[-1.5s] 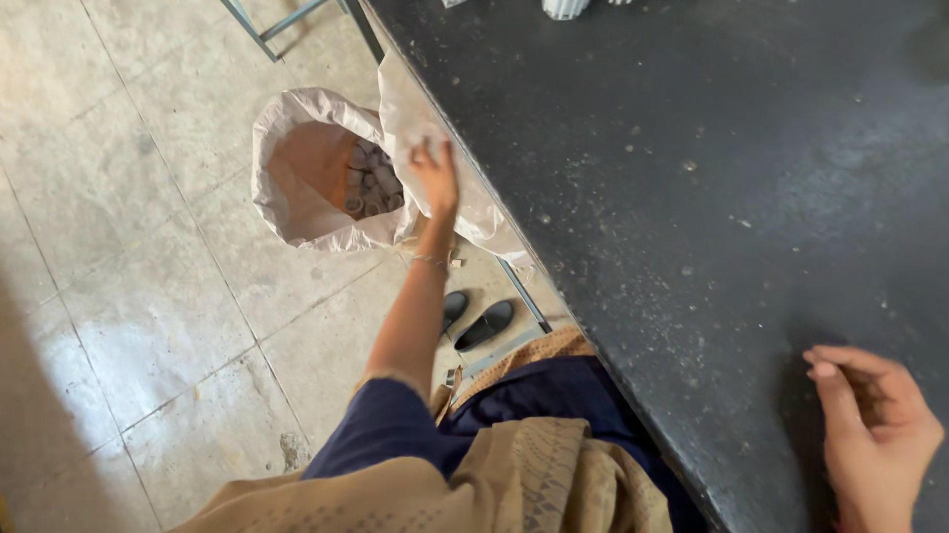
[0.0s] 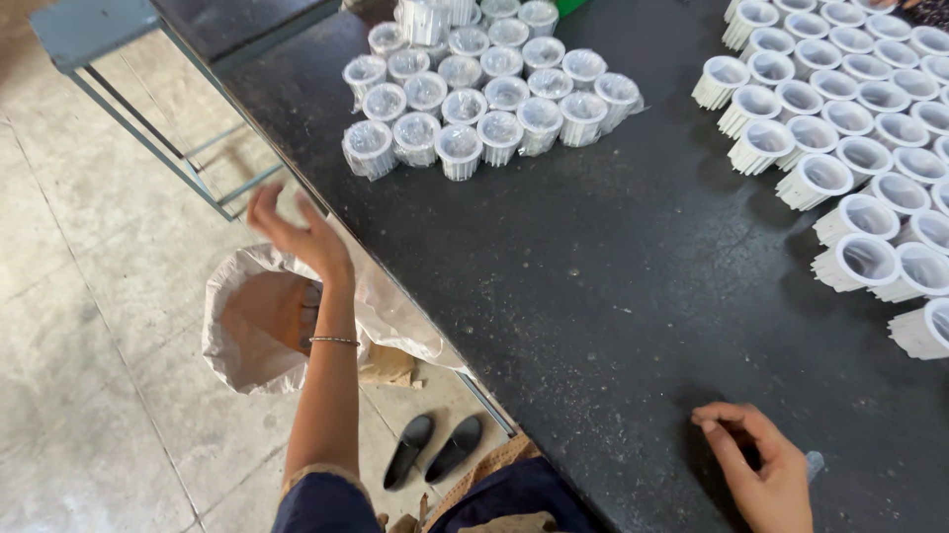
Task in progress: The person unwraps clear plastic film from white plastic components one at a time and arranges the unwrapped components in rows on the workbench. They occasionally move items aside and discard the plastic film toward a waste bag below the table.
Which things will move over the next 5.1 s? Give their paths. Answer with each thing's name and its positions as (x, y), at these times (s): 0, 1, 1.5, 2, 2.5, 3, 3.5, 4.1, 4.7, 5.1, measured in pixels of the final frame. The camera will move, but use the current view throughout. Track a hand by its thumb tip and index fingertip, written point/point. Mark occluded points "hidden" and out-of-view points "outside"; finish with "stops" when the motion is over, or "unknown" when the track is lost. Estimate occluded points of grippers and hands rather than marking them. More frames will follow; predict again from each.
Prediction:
white ribbed plastic component: (460, 151) (713, 275) (737, 379) (696, 324) (714, 343) (733, 378) (660, 264) (708, 330) (687, 327) (705, 324)
clear plastic film wrapper: (460, 151) (716, 277) (742, 382) (725, 346) (742, 362) (741, 383) (721, 311) (732, 390) (769, 378) (765, 363)
left hand: (298, 191)/(279, 183) (711, 229)/(736, 250) (748, 314)/(745, 350) (700, 270)/(714, 289) (733, 281)/(732, 315) (755, 321)/(751, 344) (646, 222)/(665, 235) (723, 276)/(721, 298) (715, 271)/(708, 297) (723, 280)/(720, 285)
right hand: (710, 427)/(705, 416) (719, 390)/(708, 379) (759, 409)/(787, 389) (765, 403)/(772, 401) (792, 404)/(802, 389) (759, 401)/(775, 394) (787, 404)/(792, 403) (772, 401)/(783, 371) (904, 413)/(929, 410) (791, 402)/(791, 385)

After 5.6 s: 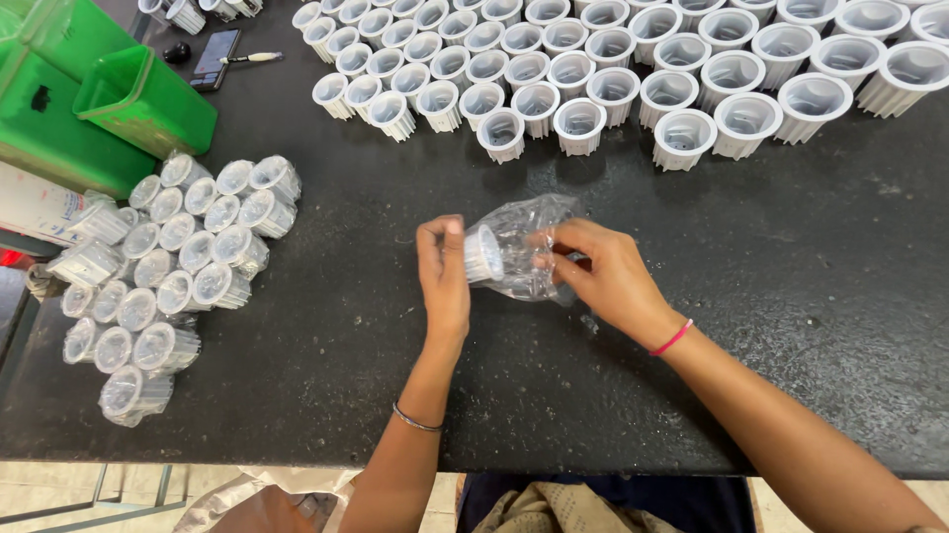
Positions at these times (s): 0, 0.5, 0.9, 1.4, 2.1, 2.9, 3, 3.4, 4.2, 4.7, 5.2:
white ribbed plastic component: (480, 255) (505, 260) (497, 264) (498, 274) (532, 211) (504, 241) (503, 243) (500, 245) (520, 228) stops
clear plastic film wrapper: (522, 249) (551, 258) (541, 259) (538, 258) (447, 299) (488, 317) stops
left hand: (451, 228)/(459, 225) (479, 238)/(501, 232) (475, 236)/(494, 235) (483, 243)/(496, 236) (423, 228)/(405, 213) (513, 261)/(493, 210) (513, 262)/(495, 210) (513, 262)/(492, 212) (521, 261)/(492, 209) stops
right hand: (537, 270)/(531, 234) (529, 284)/(529, 261) (533, 282)/(525, 260) (540, 285)/(521, 267) (564, 232)/(561, 216) (537, 266)/(534, 221) (535, 265)/(531, 223) (533, 265)/(529, 225) (546, 254)/(536, 239) (547, 253)/(538, 240) (554, 251)/(543, 238)

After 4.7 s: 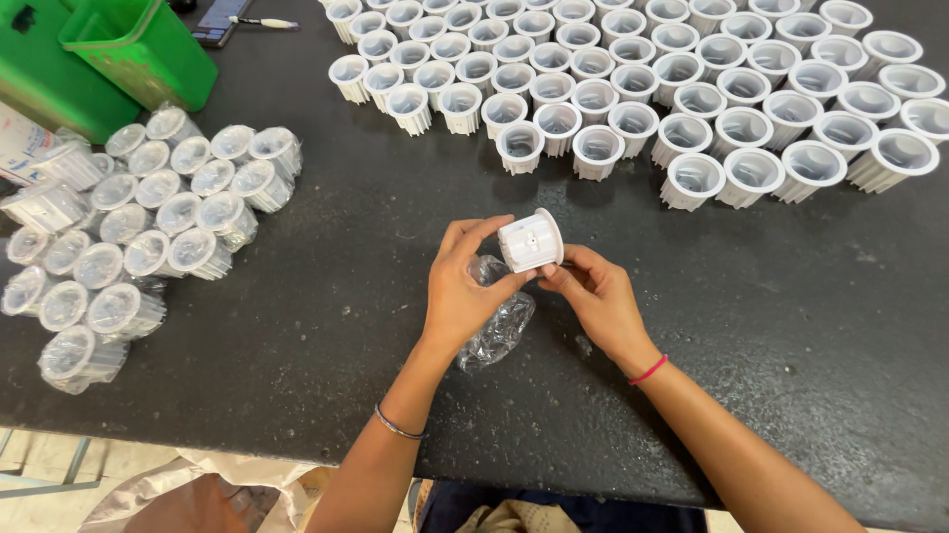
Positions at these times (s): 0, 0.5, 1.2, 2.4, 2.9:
left hand: (527, 276)/(506, 219) (525, 274)/(509, 221) (519, 278)/(529, 222) (516, 276)/(520, 235) (541, 279)/(519, 233)
right hand: (550, 270)/(541, 255) (557, 269)/(546, 254) (581, 245)/(560, 245) (576, 248)/(552, 252) (579, 249)/(554, 242)

